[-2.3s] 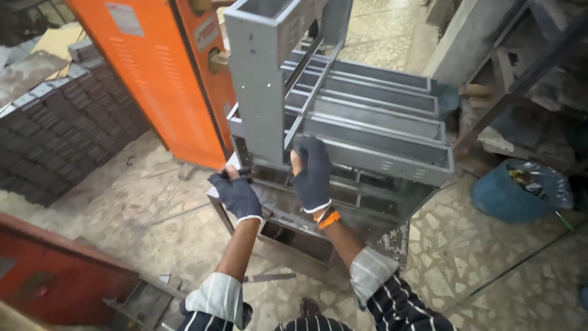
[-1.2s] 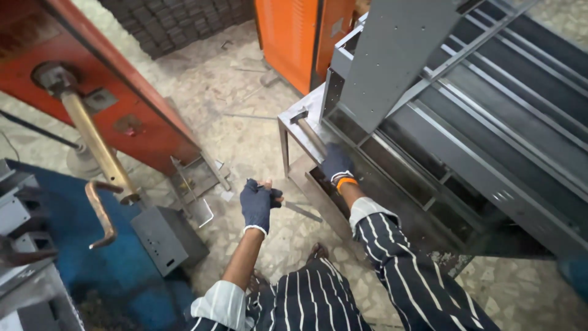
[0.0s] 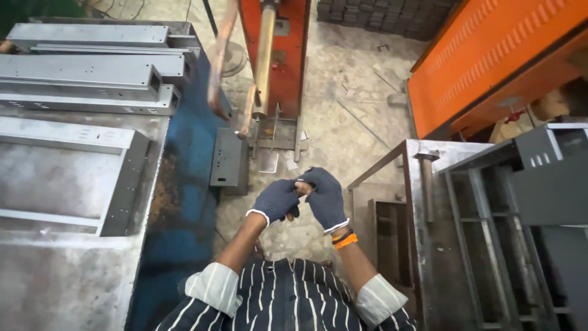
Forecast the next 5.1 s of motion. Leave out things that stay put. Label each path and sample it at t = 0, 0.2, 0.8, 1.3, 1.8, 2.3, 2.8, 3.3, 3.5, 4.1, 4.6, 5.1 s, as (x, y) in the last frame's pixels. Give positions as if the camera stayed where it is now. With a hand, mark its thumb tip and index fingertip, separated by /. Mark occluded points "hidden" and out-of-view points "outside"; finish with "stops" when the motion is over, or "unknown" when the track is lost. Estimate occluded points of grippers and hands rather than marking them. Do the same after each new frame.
grey rectangular sheet-metal frame: (60, 177) (60, 177) (60, 177) (52, 177) (171, 200) (303, 216) (314, 215) (265, 189) (255, 182) (245, 181) (258, 179) (256, 175)
small flat metal strip: hidden (277, 172) hidden hidden hidden (304, 195) (303, 224) (266, 195) (273, 198) (228, 126) (243, 130) (240, 128)
left hand: (304, 191)/(300, 201) (278, 182)/(280, 175) (137, 172)/(129, 172) (158, 184)/(154, 183) (281, 201)/(279, 198) (314, 205)/(313, 202) (310, 230)/(314, 235) (273, 201)/(278, 207) (275, 203)/(282, 207) (225, 137)/(218, 139) (244, 131)/(249, 120) (252, 129)/(251, 118)
right hand: (299, 184)/(301, 180) (279, 174)/(280, 173) (238, 183)/(240, 178) (242, 194)/(244, 190) (288, 185)/(279, 191) (323, 187)/(310, 174) (309, 195)/(299, 183) (278, 164)/(273, 151) (271, 160)/(290, 120) (262, 184)/(266, 125) (266, 184)/(264, 126) (266, 180)/(266, 125)

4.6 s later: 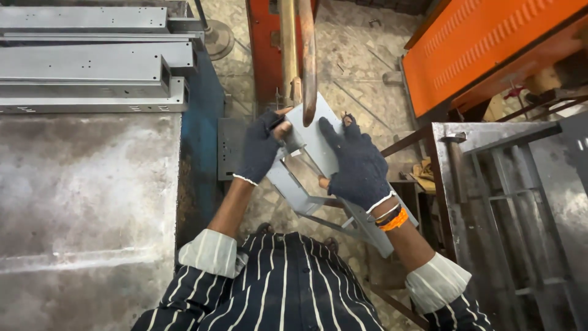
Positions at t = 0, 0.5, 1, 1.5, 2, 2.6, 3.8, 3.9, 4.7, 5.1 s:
grey rectangular sheet-metal frame: (331, 179) (331, 175) (328, 177) (337, 178) (348, 182) (348, 180) (347, 184) (348, 185) stops
small flat metal strip: (286, 123) (284, 121) (280, 119) (278, 117) (272, 120) (273, 123) (277, 126) (278, 126) hidden hidden
left hand: (288, 124)/(291, 112) (300, 123)/(294, 110) (295, 123)/(276, 96) (289, 121)/(286, 105) (281, 121)/(280, 108) (284, 122)/(284, 112) (289, 123)/(284, 116) (290, 123)/(285, 117) (297, 153)/(282, 102) (310, 153)/(290, 117)
right hand: (324, 182)/(321, 119) (322, 178)/(323, 118) (323, 182)/(320, 120) (323, 177)/(322, 118) (324, 181)/(322, 122) (328, 183)/(322, 126) (327, 183)/(324, 129) stops

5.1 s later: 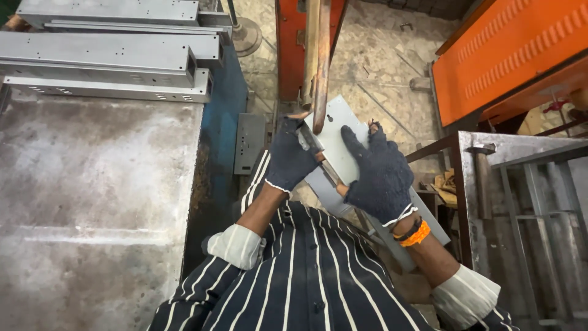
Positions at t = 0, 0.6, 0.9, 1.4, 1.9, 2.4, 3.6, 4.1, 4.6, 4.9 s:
grey rectangular sheet-metal frame: (363, 186) (363, 188) (360, 187) (361, 184) (362, 180) (376, 167) (383, 159) (361, 180) stops
left hand: (325, 152)/(307, 114) (322, 153)/(305, 115) (322, 151)/(304, 117) (324, 146)/(303, 113) (321, 151)/(302, 114) (333, 147)/(300, 103) (335, 149)/(291, 109) (323, 146)/(290, 84) (321, 152)/(292, 95) (322, 152)/(285, 92)
right hand: (340, 188)/(344, 129) (340, 188)/(344, 130) (339, 186)/(343, 130) (337, 184)/(342, 126) (337, 181)/(341, 125) (352, 172)/(345, 122) (363, 167)/(352, 118) (332, 172)/(347, 125) (337, 177)/(345, 129) (334, 174)/(342, 129)

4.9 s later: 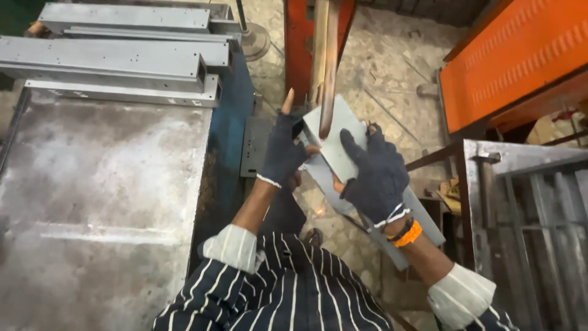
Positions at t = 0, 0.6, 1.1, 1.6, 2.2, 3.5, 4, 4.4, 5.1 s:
grey rectangular sheet-metal frame: (361, 184) (356, 189) (347, 216) (357, 235) (369, 197) (385, 173) (360, 196) (371, 223) (312, 221)
small flat metal strip: hidden hidden hidden hidden hidden hidden hidden (303, 147) (345, 165)
left hand: (323, 153)/(288, 92) (321, 147)/(297, 88) (318, 173)/(301, 118) (314, 185)/(305, 155) (307, 132)/(303, 128) (309, 143)/(306, 141) (294, 149)/(295, 144) (296, 166)/(292, 157) (325, 172)/(320, 172)
right hand: (334, 175)/(343, 130) (335, 180)/(342, 126) (328, 210)/(361, 155) (328, 228)/(352, 177) (346, 188)/(360, 142) (365, 183)/(361, 140) (342, 201)/(344, 157) (352, 242)/(366, 189) (413, 266)/(445, 249)

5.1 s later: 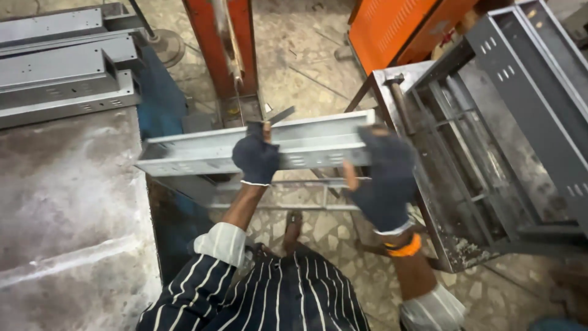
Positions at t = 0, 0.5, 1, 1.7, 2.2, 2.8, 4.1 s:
grey rectangular sheet-metal frame: (262, 164) (259, 148) (267, 147) (246, 154) (219, 188) (213, 173) (223, 141)
small flat metal strip: (280, 116) (286, 115) (311, 116) (259, 127) (221, 134) (197, 115) (209, 90)
left hand: (264, 126)/(261, 129) (279, 140)/(279, 117) (299, 133)/(298, 112) (150, 108)/(144, 105) (204, 135)/(213, 147) (176, 117)/(184, 128) (191, 91)/(199, 103)
right hand: (348, 160)/(362, 129) (313, 168)/(327, 160) (288, 161)/(293, 149) (291, 161)/(296, 155) (282, 168)/(279, 153) (262, 130)/(260, 114) (251, 122)/(256, 69)

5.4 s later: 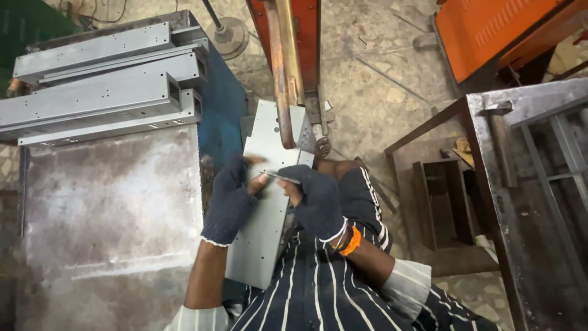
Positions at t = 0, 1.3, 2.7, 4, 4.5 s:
small flat metal strip: (279, 177) (321, 124) (318, 114) hidden hidden
left hand: (266, 176)/(263, 164) (276, 145)/(260, 126) (277, 144)/(259, 124) (273, 150)/(261, 133) (272, 153)/(256, 135)
right hand: (281, 183)/(285, 174) (326, 119)/(324, 109) (291, 147)/(310, 107) (288, 160)/(309, 116) (292, 159)/(307, 117)

